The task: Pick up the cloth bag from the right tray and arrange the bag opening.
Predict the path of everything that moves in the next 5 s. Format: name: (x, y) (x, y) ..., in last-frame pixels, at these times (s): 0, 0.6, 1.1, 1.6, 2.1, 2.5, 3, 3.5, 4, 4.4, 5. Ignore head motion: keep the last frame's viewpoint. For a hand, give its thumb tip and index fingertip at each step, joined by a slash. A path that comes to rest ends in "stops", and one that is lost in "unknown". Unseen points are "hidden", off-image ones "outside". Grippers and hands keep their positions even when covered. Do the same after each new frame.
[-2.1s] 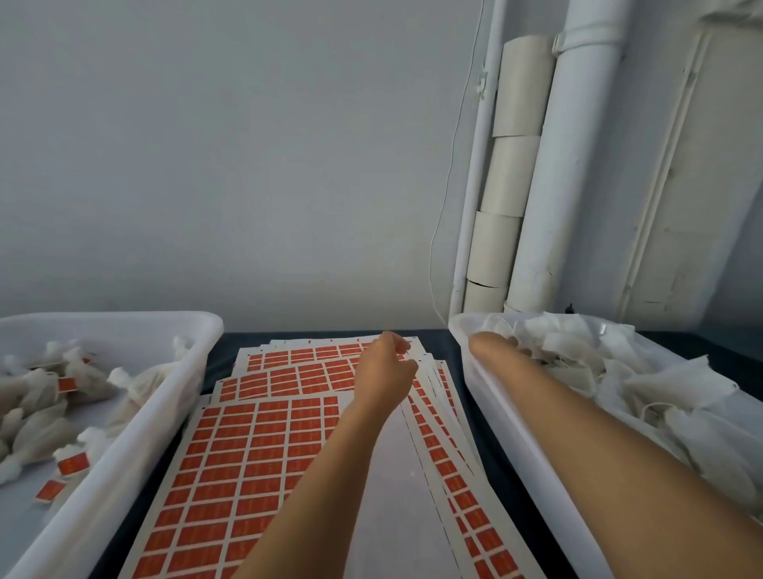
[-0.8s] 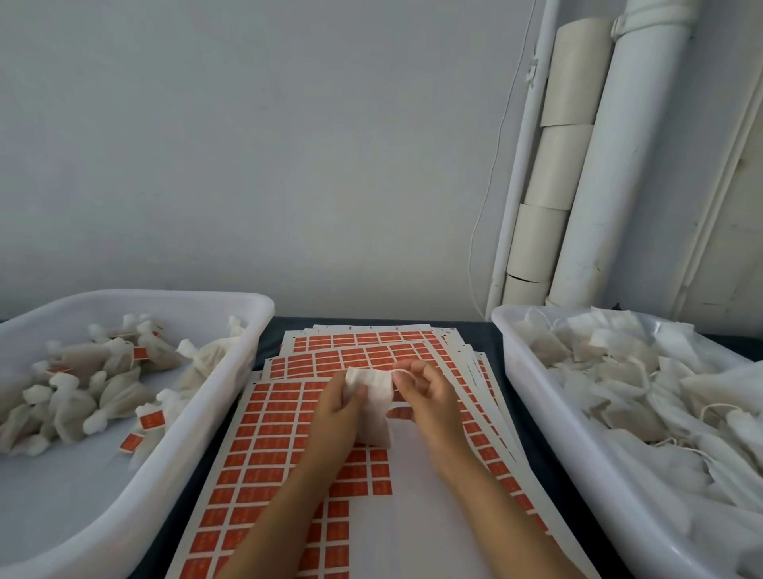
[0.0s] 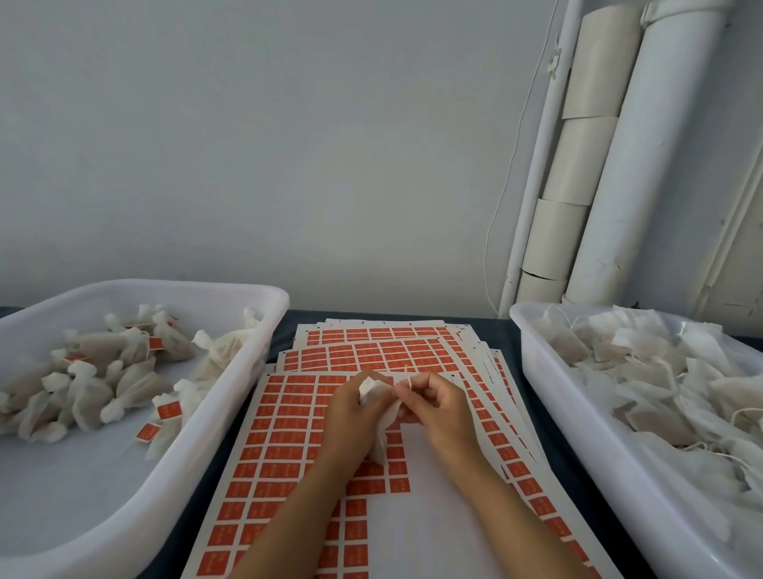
white drawstring cloth bag: (379, 414) (377, 423) (371, 416) (389, 416) (379, 401) (377, 402) (386, 410) (387, 423) (398, 422) (398, 420) (393, 428)
left hand: (397, 379)/(395, 383) (399, 382)/(409, 398) (376, 375)/(384, 392) (381, 375)/(403, 376) (376, 373)/(392, 369) (384, 375)/(397, 362) (392, 381)/(403, 390) (391, 386)/(382, 388) (404, 394)/(397, 379) (404, 392)/(398, 381) (396, 392)/(399, 383)
right hand: (396, 383)/(395, 386) (397, 392)/(398, 387) (414, 382)/(416, 393) (425, 382)/(423, 388) (415, 387)/(417, 394) (394, 396)/(393, 395) (395, 392)/(400, 395) (391, 394)/(396, 398) (393, 391)/(399, 391) (406, 377)/(401, 374) (391, 390)/(393, 390)

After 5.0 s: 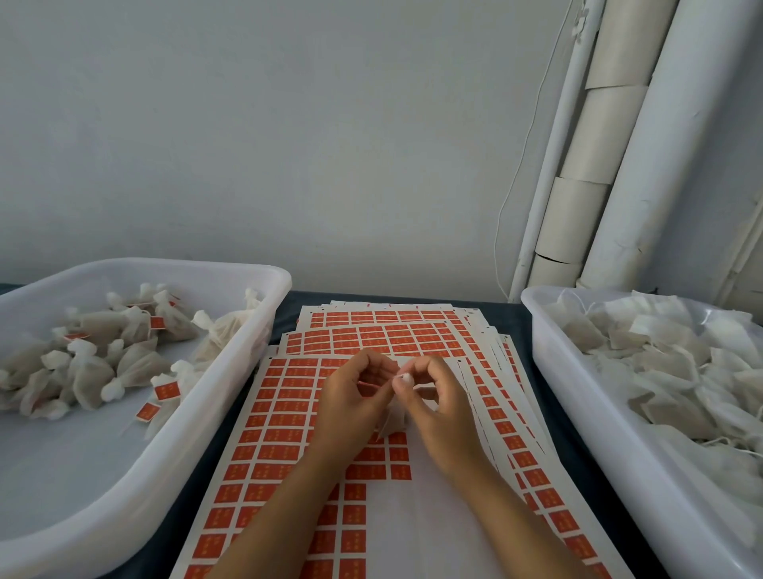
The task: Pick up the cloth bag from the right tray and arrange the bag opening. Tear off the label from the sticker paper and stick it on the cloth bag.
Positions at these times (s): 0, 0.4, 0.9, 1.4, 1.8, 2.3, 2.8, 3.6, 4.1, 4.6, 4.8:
white drawstring cloth bag: (395, 413) (397, 411) (393, 414) (399, 405) (399, 405) (394, 410) (388, 399) (378, 406) stops
left hand: (399, 376)/(402, 368) (387, 378)/(399, 374) (384, 383)/(395, 384) (393, 375)/(399, 373) (409, 382)/(411, 383) (402, 380)/(402, 391) (398, 364)/(398, 376) (385, 367)/(389, 386) stops
right hand: (393, 375)/(396, 374) (400, 372)/(401, 369) (401, 384)/(400, 383) (417, 369)/(423, 370) (405, 383)/(404, 369) (403, 390)/(404, 378) (408, 379)/(422, 384) (401, 428)/(394, 397) (397, 473)/(382, 445) (406, 486)/(393, 457) (421, 514)/(409, 478)

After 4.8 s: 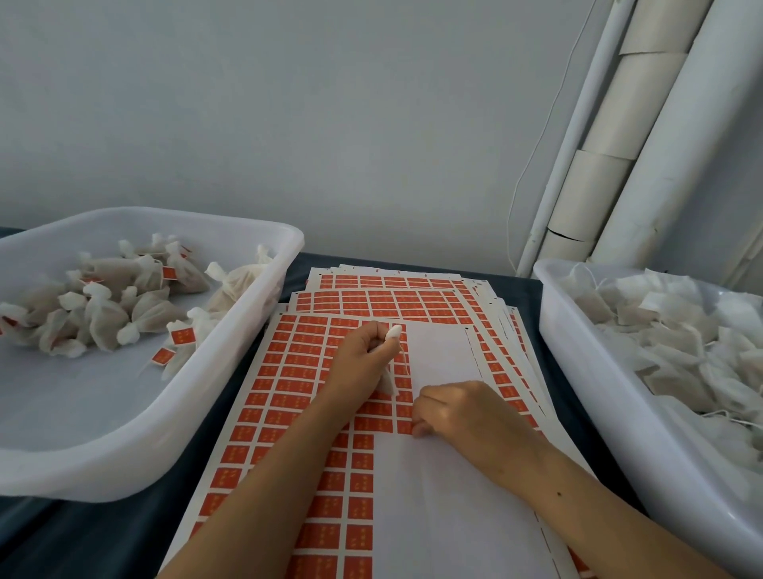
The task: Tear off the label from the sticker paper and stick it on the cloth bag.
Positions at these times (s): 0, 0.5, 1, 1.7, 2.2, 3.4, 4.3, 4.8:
white drawstring cloth bag: (389, 369) (389, 371) (391, 373) (391, 373) (388, 371) (371, 370) (404, 393) (405, 392)
red sticker label: (405, 426) (405, 426) (409, 427) (404, 421) (410, 406) (448, 292) (425, 329) (420, 344)
left hand: (398, 330)/(399, 348) (396, 333)/(399, 347) (398, 332)/(401, 348) (399, 331)/(399, 349) (398, 329)/(402, 345) (389, 319)/(399, 333) (415, 340)/(418, 332) (413, 354)/(438, 334)
right hand: (425, 464)/(415, 431) (407, 426)/(392, 398) (415, 430)/(403, 406) (415, 436)/(391, 411) (397, 413)/(396, 404) (448, 289)/(454, 283) (426, 318)/(461, 285) (455, 301)/(468, 288)

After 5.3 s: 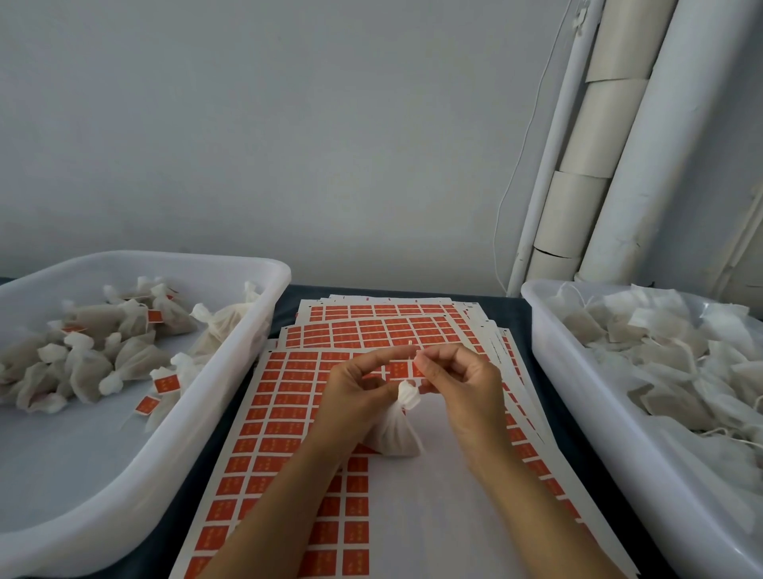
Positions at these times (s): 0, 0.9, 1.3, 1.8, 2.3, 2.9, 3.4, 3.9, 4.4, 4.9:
red sticker label: (405, 369) (407, 370) (408, 369) (404, 370) (406, 369) (408, 360) (408, 362) (402, 362) (411, 375) (416, 385)
left hand: (398, 384)/(415, 351) (402, 385)/(417, 351) (405, 385)/(418, 350) (404, 373)/(417, 353) (404, 381)/(416, 345) (406, 367)/(428, 386) (404, 363)/(419, 374) (405, 367)/(415, 379) (413, 385)/(420, 389) (411, 390)/(418, 394)
right hand: (418, 352)/(421, 348) (417, 351)/(425, 345) (416, 353)/(426, 346) (413, 356)/(427, 347) (414, 355)/(416, 355) (404, 360)/(397, 352) (402, 362)/(408, 329) (412, 363)/(415, 359) (409, 370)/(413, 358) (417, 374)/(421, 376)

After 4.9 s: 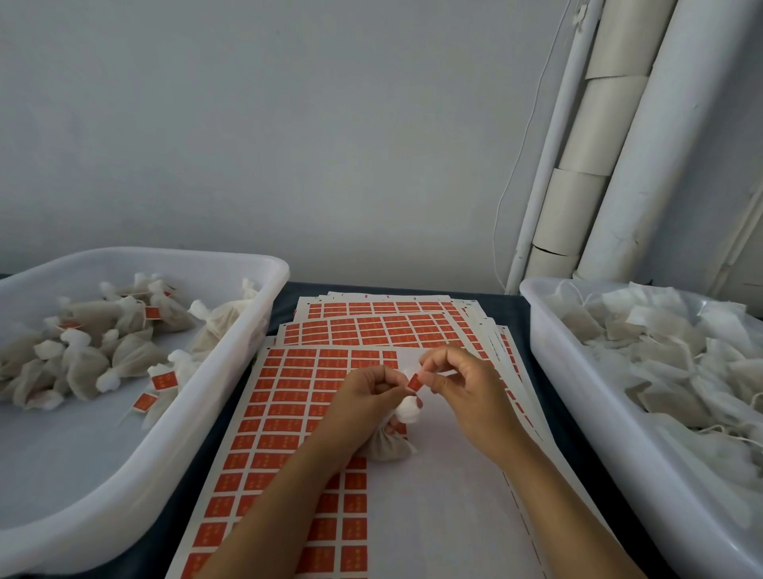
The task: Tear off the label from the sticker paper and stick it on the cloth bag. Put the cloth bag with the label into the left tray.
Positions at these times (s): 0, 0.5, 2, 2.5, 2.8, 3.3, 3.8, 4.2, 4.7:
white drawstring cloth bag: (392, 436) (390, 436) (396, 438) (400, 443) (404, 443) (381, 428) (379, 391) (262, 296) (232, 285)
left hand: (409, 387)/(417, 391) (403, 381)/(415, 387) (405, 379)/(418, 388) (409, 368)/(418, 383) (408, 373)/(418, 392) (377, 428)/(376, 409) (381, 404)/(380, 394) (292, 299)/(281, 303) (232, 282)/(195, 272)
right hand: (415, 371)/(420, 373) (417, 364)/(420, 371) (406, 372)/(404, 391) (408, 370)/(402, 384) (415, 368)/(409, 390) (377, 446)/(381, 387) (373, 411)/(384, 382) (284, 285)/(285, 280) (240, 282)/(232, 272)

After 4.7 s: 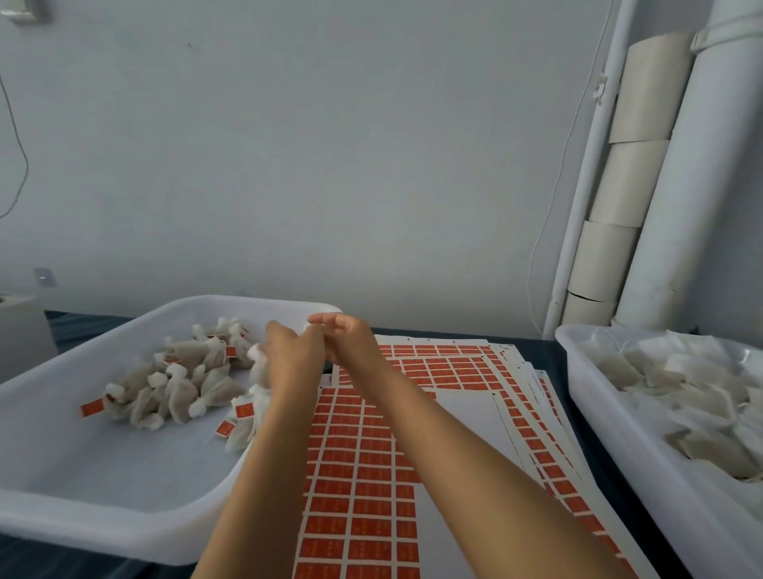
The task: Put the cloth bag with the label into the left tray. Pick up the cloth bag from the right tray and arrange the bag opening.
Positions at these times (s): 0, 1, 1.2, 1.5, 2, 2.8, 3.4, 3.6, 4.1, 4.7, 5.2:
white drawstring cloth bag: hidden hidden hidden (629, 370) (630, 363) (463, 386) (442, 414) (442, 415) (446, 426) (437, 433) (445, 421)
left hand: (309, 329)/(279, 320) (614, 380)/(613, 371) (628, 384)/(608, 369) (624, 383)/(607, 368) (645, 375)/(601, 341) (446, 359)/(448, 357) (458, 395)/(454, 398) (456, 392)/(451, 403) (456, 403)/(459, 417) (442, 379)/(446, 400) (448, 390)/(466, 394)
right hand: (317, 329)/(309, 320) (635, 387)/(627, 379) (651, 419)/(625, 395) (653, 418)/(647, 378) (632, 336)/(656, 333) (484, 360)/(482, 361) (458, 402)/(457, 395) (454, 406)/(453, 397) (456, 409)/(464, 413) (476, 400)/(483, 405) (463, 409)/(466, 411)

